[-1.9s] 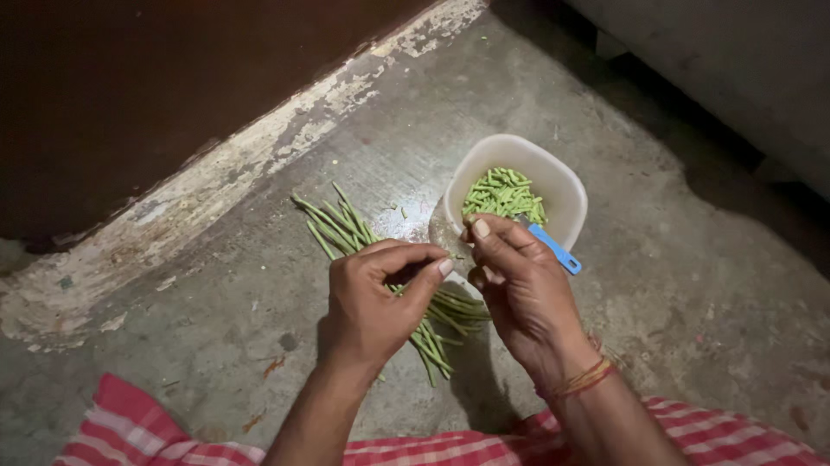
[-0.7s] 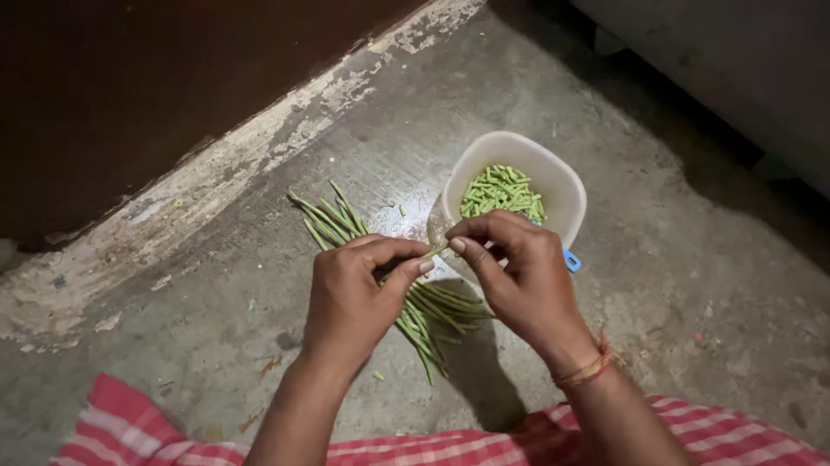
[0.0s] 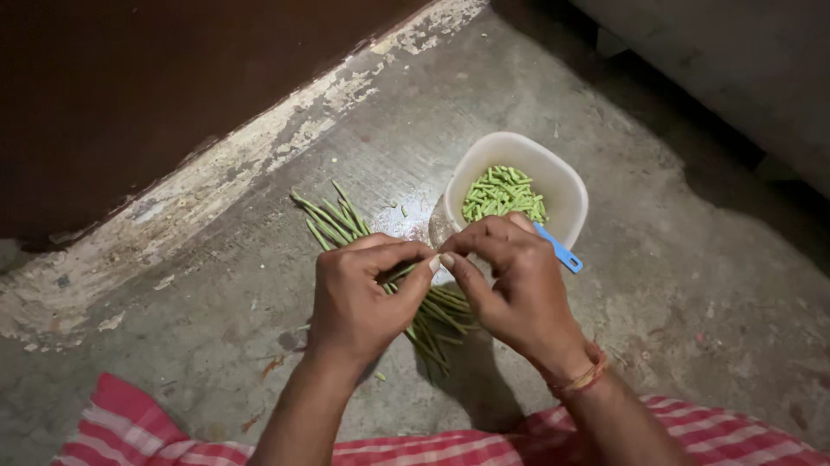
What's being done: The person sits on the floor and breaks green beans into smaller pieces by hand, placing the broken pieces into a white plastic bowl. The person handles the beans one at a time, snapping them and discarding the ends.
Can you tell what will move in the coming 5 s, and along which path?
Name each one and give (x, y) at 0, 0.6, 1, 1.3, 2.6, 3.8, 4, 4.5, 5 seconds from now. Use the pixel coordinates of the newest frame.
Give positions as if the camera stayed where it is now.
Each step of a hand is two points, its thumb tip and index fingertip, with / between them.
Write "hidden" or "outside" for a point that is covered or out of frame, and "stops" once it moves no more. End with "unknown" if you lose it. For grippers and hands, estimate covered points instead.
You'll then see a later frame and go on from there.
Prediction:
left hand: (428, 263)/(426, 246) (436, 261)/(438, 243) (434, 259)/(426, 235) (425, 258)/(417, 228) (441, 255)/(440, 241) (421, 259)/(423, 247) (424, 263)/(423, 249) (432, 261)/(434, 244) (434, 258)/(435, 245)
right hand: (450, 262)/(451, 252) (501, 219)/(493, 207) (513, 213)/(518, 182) (449, 266)/(440, 248) (476, 238)/(471, 238) (454, 258)/(449, 245) (452, 264)/(443, 245) (457, 252)/(450, 243) (517, 211)/(512, 197)

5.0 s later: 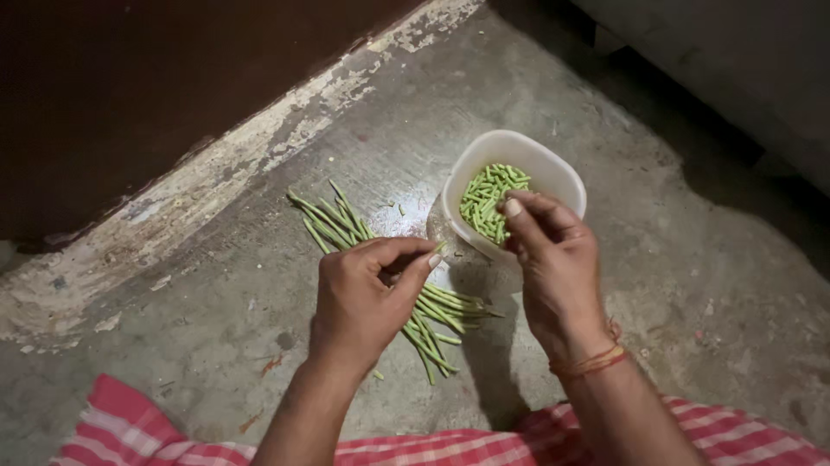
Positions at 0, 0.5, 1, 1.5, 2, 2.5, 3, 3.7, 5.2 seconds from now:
right hand: (513, 210)/(509, 195) (455, 247)/(446, 224) (453, 260)/(447, 242) (451, 258)/(449, 247) (500, 216)/(495, 200) (480, 229)/(473, 198) (452, 254)/(450, 245) (450, 253)/(448, 247) (453, 251)/(451, 241)

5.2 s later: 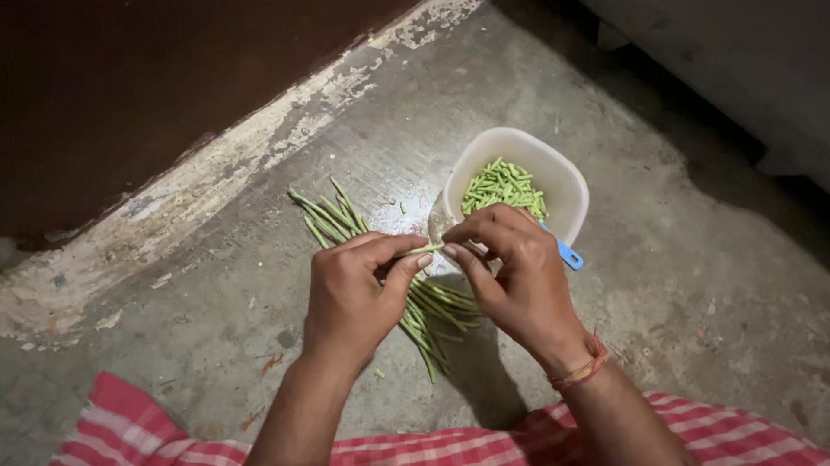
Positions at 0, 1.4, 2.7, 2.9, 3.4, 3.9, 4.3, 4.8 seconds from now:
green bean: (425, 249) (431, 240) (430, 247) (430, 247) (429, 254) (431, 253) (436, 245) (477, 231)
left hand: (421, 256)/(422, 242) (427, 248)/(426, 232) (419, 248)/(416, 238) (421, 252)/(423, 240) (421, 265)/(422, 248) (419, 258)/(427, 248) (417, 250)/(427, 247) (409, 243)/(414, 233)
right hand: (452, 248)/(449, 239) (525, 203)/(518, 189) (448, 260)/(446, 241) (445, 258)/(441, 241) (443, 260)/(439, 251) (445, 257)/(442, 249) (450, 247)/(444, 238) (499, 215)/(494, 205)

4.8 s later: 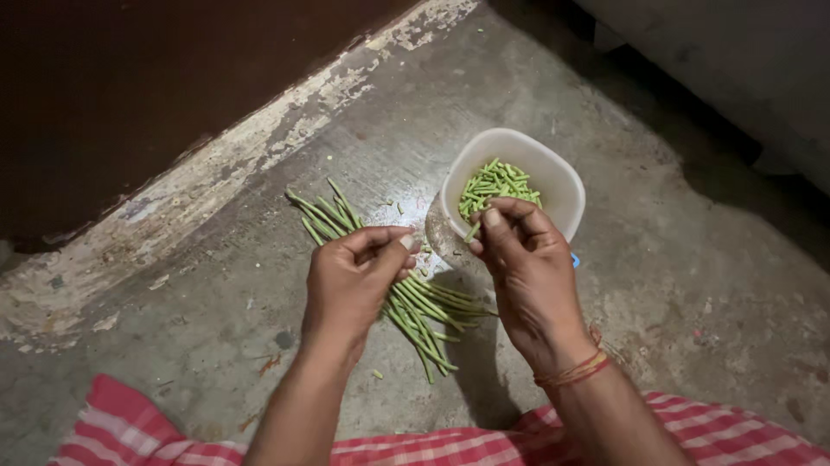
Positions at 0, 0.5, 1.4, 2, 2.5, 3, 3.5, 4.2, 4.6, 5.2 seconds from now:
green bean: (473, 230) (454, 228) (432, 249) (435, 245) (431, 232) (431, 238) hidden hidden hidden hidden
green bean: hidden hidden hidden hidden hidden hidden hidden (397, 315) (395, 318) (412, 294)
left hand: (405, 243)/(411, 233) (412, 237)/(408, 210) (423, 256)/(421, 243) (429, 256)/(424, 241) (411, 242)/(416, 222) (426, 254)/(425, 228) (395, 256)/(403, 240) (384, 287)/(382, 281) (376, 307)/(393, 301) (407, 294)/(407, 293)
right hand: (494, 215)/(490, 205) (476, 223)/(469, 213) (446, 259)/(441, 244) (454, 246)/(440, 246) (445, 236)/(437, 218) (443, 243)/(440, 232) (528, 200)/(537, 172) (436, 260)/(432, 248) (435, 262)/(431, 249) (442, 255)/(437, 244)

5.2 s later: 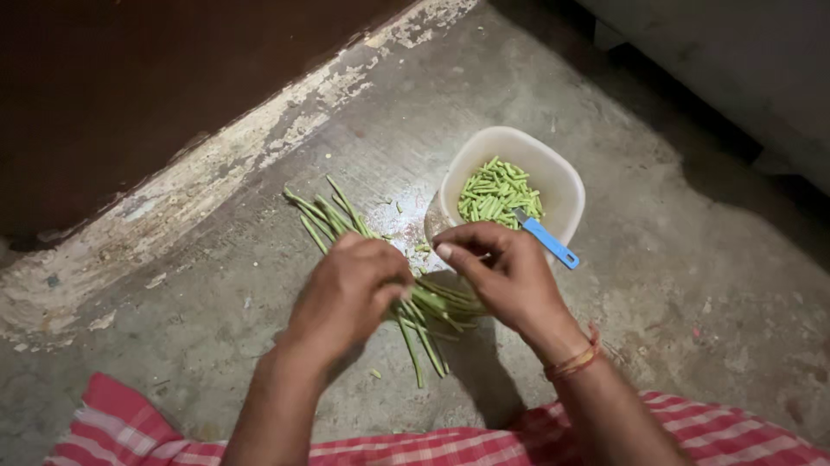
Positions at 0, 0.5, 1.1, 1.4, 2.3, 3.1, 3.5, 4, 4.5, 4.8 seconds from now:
green bean: (412, 293) (394, 226) (426, 242) (428, 243) (428, 259) (415, 233) (391, 211) (404, 223) (425, 245) (426, 247)
left hand: (408, 293)/(407, 292) (377, 230)/(380, 220) (418, 251)/(417, 238) (416, 255)/(417, 236) (417, 269)/(419, 259) (406, 236)/(406, 223) (390, 221)/(385, 205) (405, 230)/(402, 216) (416, 250)/(414, 225) (419, 256)/(420, 242)
right hand: (443, 255)/(438, 243) (469, 227)/(459, 210) (444, 249)/(436, 234) (448, 247)/(439, 234) (443, 262)/(441, 255) (438, 259)/(428, 261) (453, 239)/(445, 232) (452, 245)/(447, 240) (439, 255)/(428, 232) (444, 247)/(442, 235)

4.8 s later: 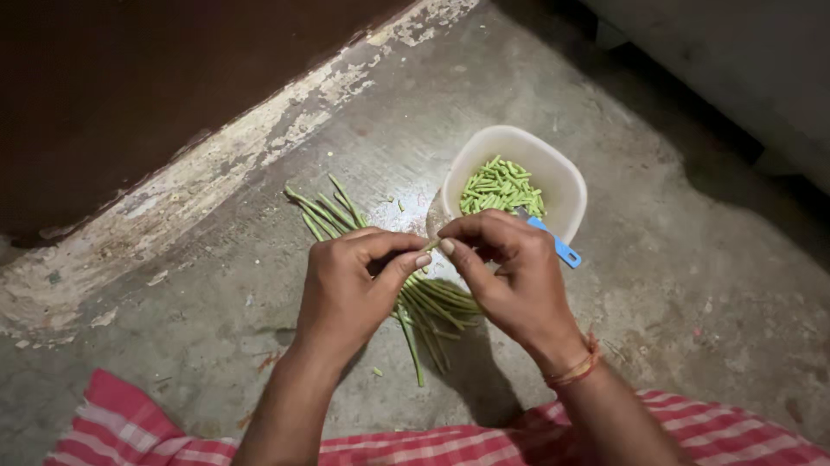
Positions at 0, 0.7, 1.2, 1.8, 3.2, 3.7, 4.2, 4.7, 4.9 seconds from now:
green bean: (428, 246) (430, 251) (391, 274) (430, 239) (406, 261) (402, 268) (434, 243) (426, 250) (426, 252)
left hand: (421, 255)/(422, 241) (423, 258)/(423, 242) (431, 251)/(430, 236) (424, 248)/(421, 231) (429, 253)/(427, 234) (425, 257)/(427, 238) (429, 253)/(428, 236) (422, 255)/(415, 237) (423, 258)/(423, 222)
right hand: (446, 246)/(444, 234) (442, 254)/(445, 244) (484, 219)/(475, 215) (505, 211)/(505, 186) (449, 249)/(450, 243) (495, 216)/(490, 206) (523, 208)/(526, 186) (438, 256)/(433, 238) (444, 250)/(438, 242)

